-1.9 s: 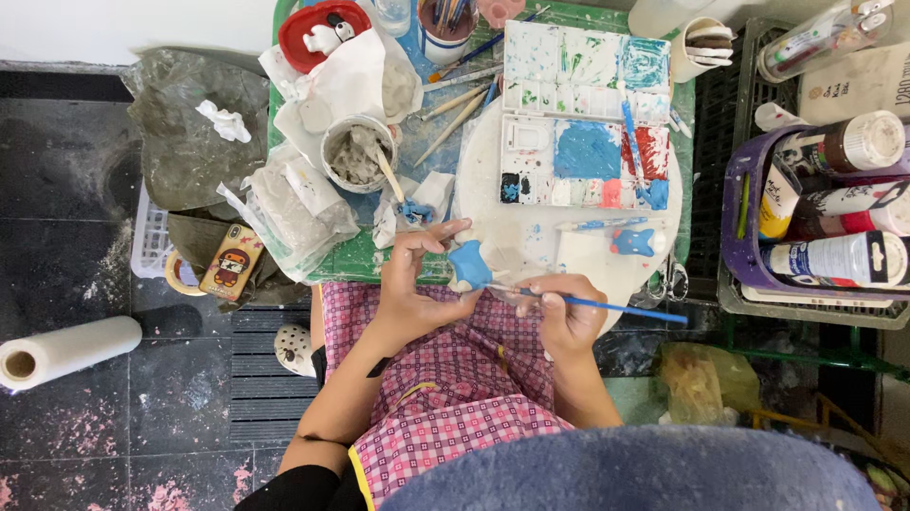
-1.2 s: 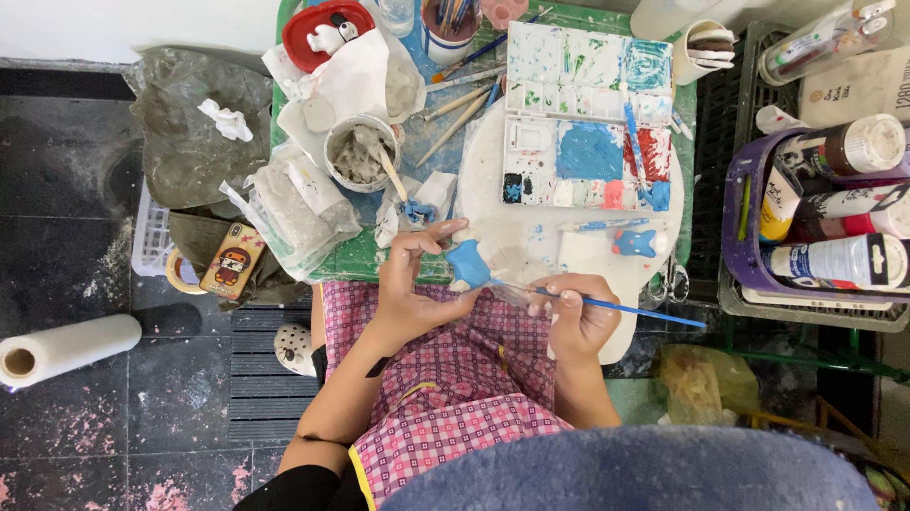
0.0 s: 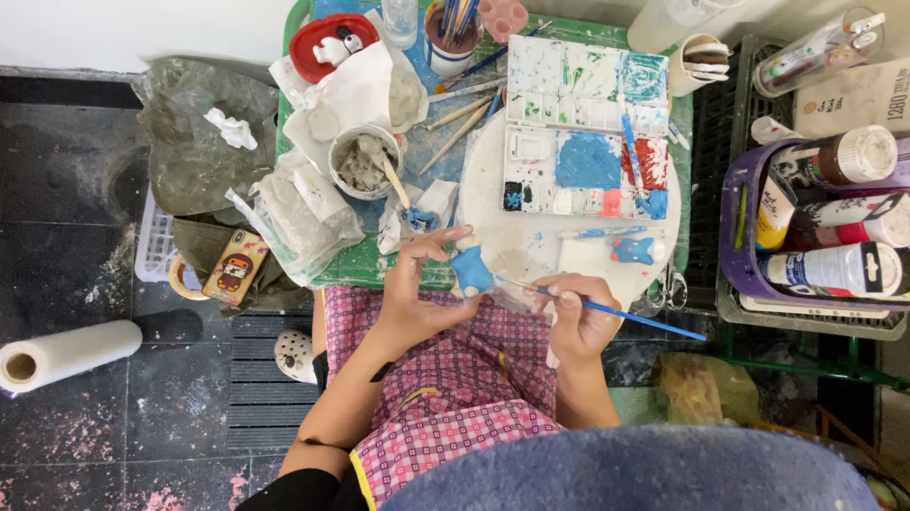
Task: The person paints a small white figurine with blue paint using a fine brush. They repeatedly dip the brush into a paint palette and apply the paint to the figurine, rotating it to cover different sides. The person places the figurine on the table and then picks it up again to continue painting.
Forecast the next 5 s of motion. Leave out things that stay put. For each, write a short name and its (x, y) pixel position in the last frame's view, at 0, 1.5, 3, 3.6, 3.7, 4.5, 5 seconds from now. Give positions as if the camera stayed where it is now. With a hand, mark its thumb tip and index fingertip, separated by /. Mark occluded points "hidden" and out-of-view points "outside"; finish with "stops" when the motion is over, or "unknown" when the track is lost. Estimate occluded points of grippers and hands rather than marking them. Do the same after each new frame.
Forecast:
blue-handled fine paintbrush: (603, 308) (584, 317) (557, 345) (591, 299) (591, 299) (593, 313) (590, 313)
left hand: (479, 294)/(442, 255) (477, 297)/(454, 263) (478, 299)/(458, 253) (477, 293)/(456, 264) (477, 296)/(454, 264) (479, 285)/(466, 282) (474, 286)/(469, 283)
right hand: (566, 293)/(554, 290) (549, 292)/(536, 291) (526, 309)/(516, 303) (543, 285)/(548, 286) (540, 283)/(546, 284) (531, 285)/(540, 283) (524, 287)/(532, 284)

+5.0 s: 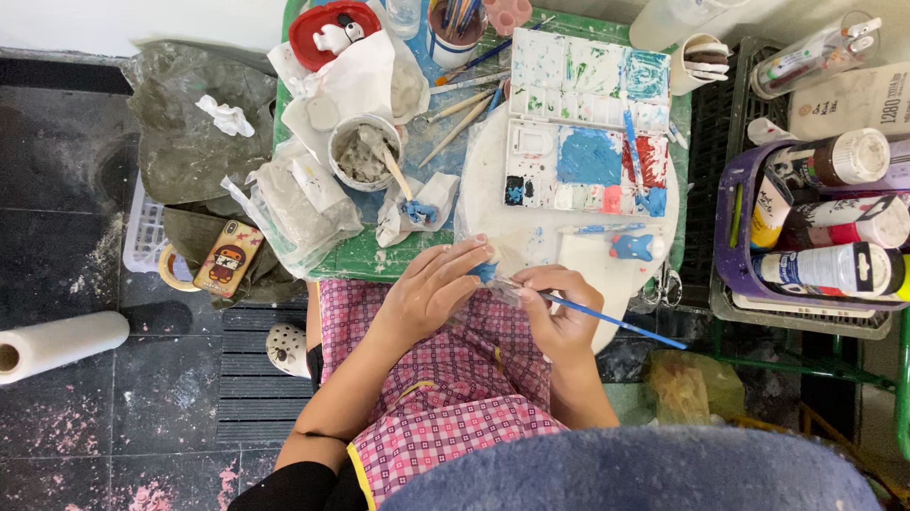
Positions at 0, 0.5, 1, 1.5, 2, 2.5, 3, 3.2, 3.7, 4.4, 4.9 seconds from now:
blue-handled fine paintbrush: (591, 312) (590, 320) (600, 318) (599, 321) (626, 316) (621, 310) (592, 318) (585, 318) (607, 314) (679, 359) (655, 362)
blue figurine with white limbs: (483, 268) (487, 268) (484, 267) (483, 266) (476, 264) (456, 267) (456, 266) (460, 267) (449, 262) (515, 236) (527, 240)
left hand: (476, 283)/(471, 280) (476, 287)/(477, 279) (478, 284)/(472, 278) (476, 284)/(470, 277) (479, 288)/(447, 242) (456, 295)/(438, 225) (444, 289)/(452, 228) (457, 291)/(454, 228) (426, 272)/(456, 228) (497, 250)/(526, 215) (513, 252)/(528, 222)
right hand: (526, 285)/(534, 283) (526, 288)/(532, 285) (534, 288)/(541, 285) (531, 287)/(540, 287) (567, 289)/(575, 285) (582, 290)/(585, 285) (551, 298)/(561, 295) (548, 300)/(556, 296) (577, 289)/(582, 284) (680, 345)/(681, 335) (651, 343)/(655, 334)

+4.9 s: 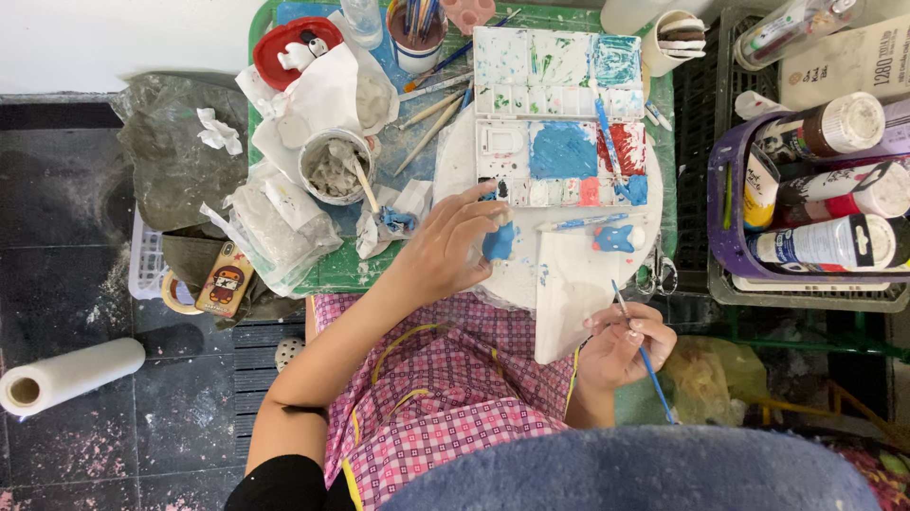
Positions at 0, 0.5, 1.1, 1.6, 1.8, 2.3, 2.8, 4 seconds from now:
blue-handled fine paintbrush: (643, 352) (637, 346) (628, 342) (611, 334) (610, 334) (607, 332) (593, 332) (640, 346)
left hand: (486, 253)/(492, 223) (480, 254)/(481, 234) (485, 255)/(480, 238) (476, 255)/(476, 246) (463, 258)/(461, 253) (459, 272)/(459, 264) (420, 292)/(411, 281) (423, 287)/(419, 281)
right hand: (636, 333)/(641, 323) (632, 322)/(634, 316) (615, 315)/(619, 309) (597, 311)/(596, 303) (596, 311)/(595, 302) (592, 309)/(591, 302) (568, 311)/(566, 308) (625, 324)/(617, 324)

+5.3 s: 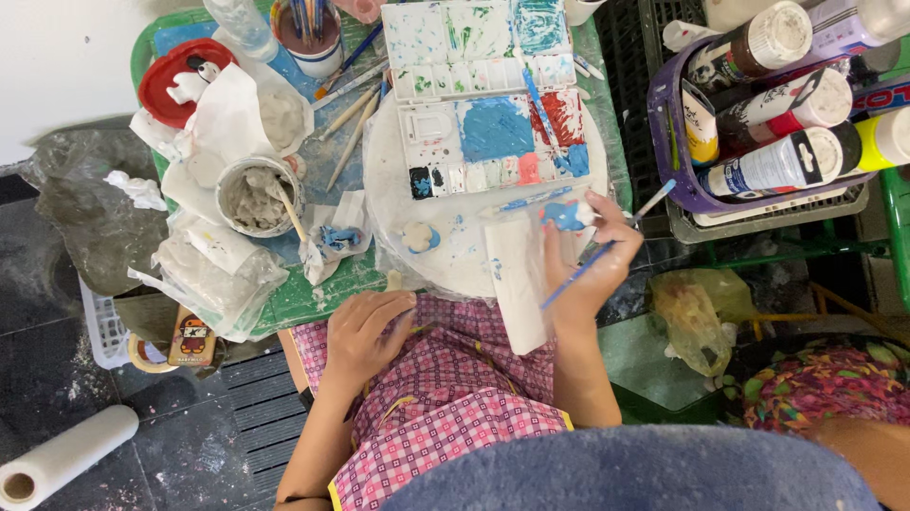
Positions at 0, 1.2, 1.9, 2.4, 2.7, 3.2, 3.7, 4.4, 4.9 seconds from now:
blue-handled fine paintbrush: (606, 247) (535, 261) (569, 271) (589, 269) (589, 276) (574, 301) (559, 286) (534, 258) (551, 272)
blue figurine with pink limbs: (567, 216) (486, 315) (465, 308) (432, 299) (430, 301) (436, 299) (433, 294) (416, 304) (418, 304)
left hand: (410, 311)/(407, 301) (494, 343)/(490, 266) (474, 317)/(463, 279) (456, 304)/(424, 285) (456, 303)/(426, 286) (448, 301)/(430, 288) (436, 293)/(428, 298) (448, 311)/(396, 289) (453, 314)/(407, 276)
right hand: (550, 222)/(597, 233) (521, 304)/(528, 257) (537, 289)/(556, 259) (590, 262)/(563, 245) (588, 264)/(570, 257) (551, 301)/(563, 290) (531, 280)/(545, 275) (506, 251)/(515, 248) (532, 274)/(535, 267)

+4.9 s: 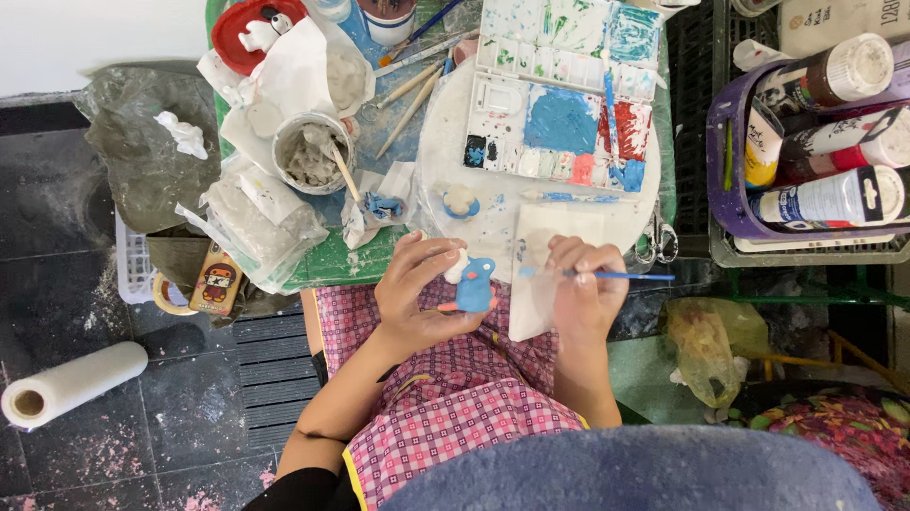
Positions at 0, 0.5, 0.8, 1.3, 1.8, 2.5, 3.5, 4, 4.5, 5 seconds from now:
blue-handled fine paintbrush: (597, 274) (587, 291) (600, 283) (601, 269) (599, 291) (605, 292) (607, 273) (591, 282) (566, 279) (590, 313)
blue figurine with pink limbs: (473, 282) (479, 282) (480, 281) (481, 280) (484, 279) (485, 282) (474, 277) (456, 263) (458, 268) (470, 270)
left hand: (489, 300)/(455, 254) (489, 301)/(463, 257) (487, 300)/(464, 255) (490, 299)/(468, 259) (483, 305)/(476, 260) (489, 302)/(473, 263) (479, 293)/(451, 252) (467, 277)/(427, 236) (469, 286)/(433, 236) (479, 288)/(447, 242)
right hand: (578, 273)/(580, 267) (559, 289)/(559, 286) (574, 279)/(575, 279) (580, 266)/(573, 268) (563, 281)/(563, 278) (571, 282)/(572, 277) (586, 277)/(575, 274) (566, 273)/(569, 269) (550, 275)/(549, 267) (562, 310)/(554, 300)

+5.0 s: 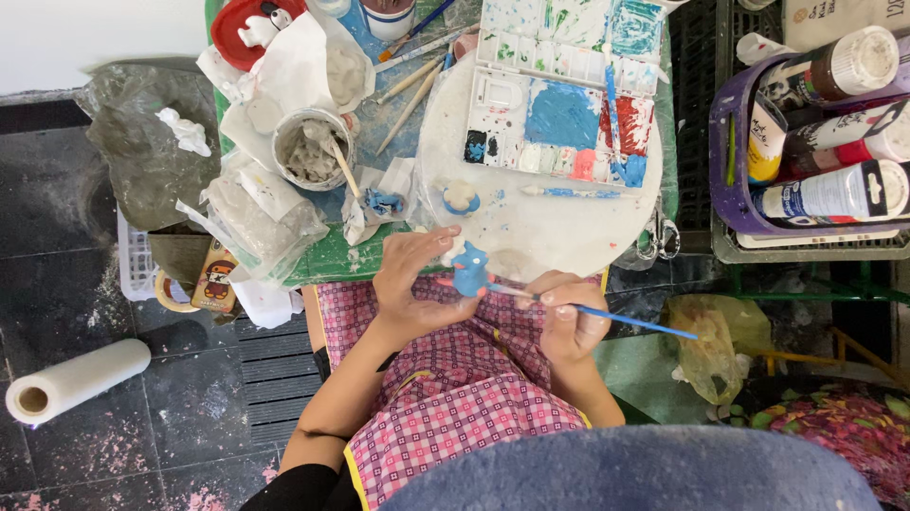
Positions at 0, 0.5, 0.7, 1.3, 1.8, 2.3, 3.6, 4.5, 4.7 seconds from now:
blue-handled fine paintbrush: (590, 311) (592, 308) (600, 309) (601, 302) (604, 292) (601, 292) (581, 324) (613, 299) (612, 296)
blue figurine with pink limbs: (469, 268) (473, 269) (475, 268) (476, 274) (476, 275) (477, 275) (438, 267) (470, 274) (479, 284)
left hand: (479, 286)/(446, 240) (477, 287)/(455, 244) (480, 285)/(456, 244) (484, 289)/(460, 249) (479, 287)/(462, 252) (479, 288)/(463, 253) (413, 278)/(466, 241) (464, 307)/(470, 237) (479, 314)/(475, 249)
right hand: (562, 308)/(554, 299) (556, 294)/(550, 287) (555, 302)/(556, 290) (551, 290)/(554, 279) (560, 281)/(561, 272) (558, 281)/(558, 272) (560, 315)/(560, 301) (588, 285)/(597, 278) (585, 282)/(592, 275)

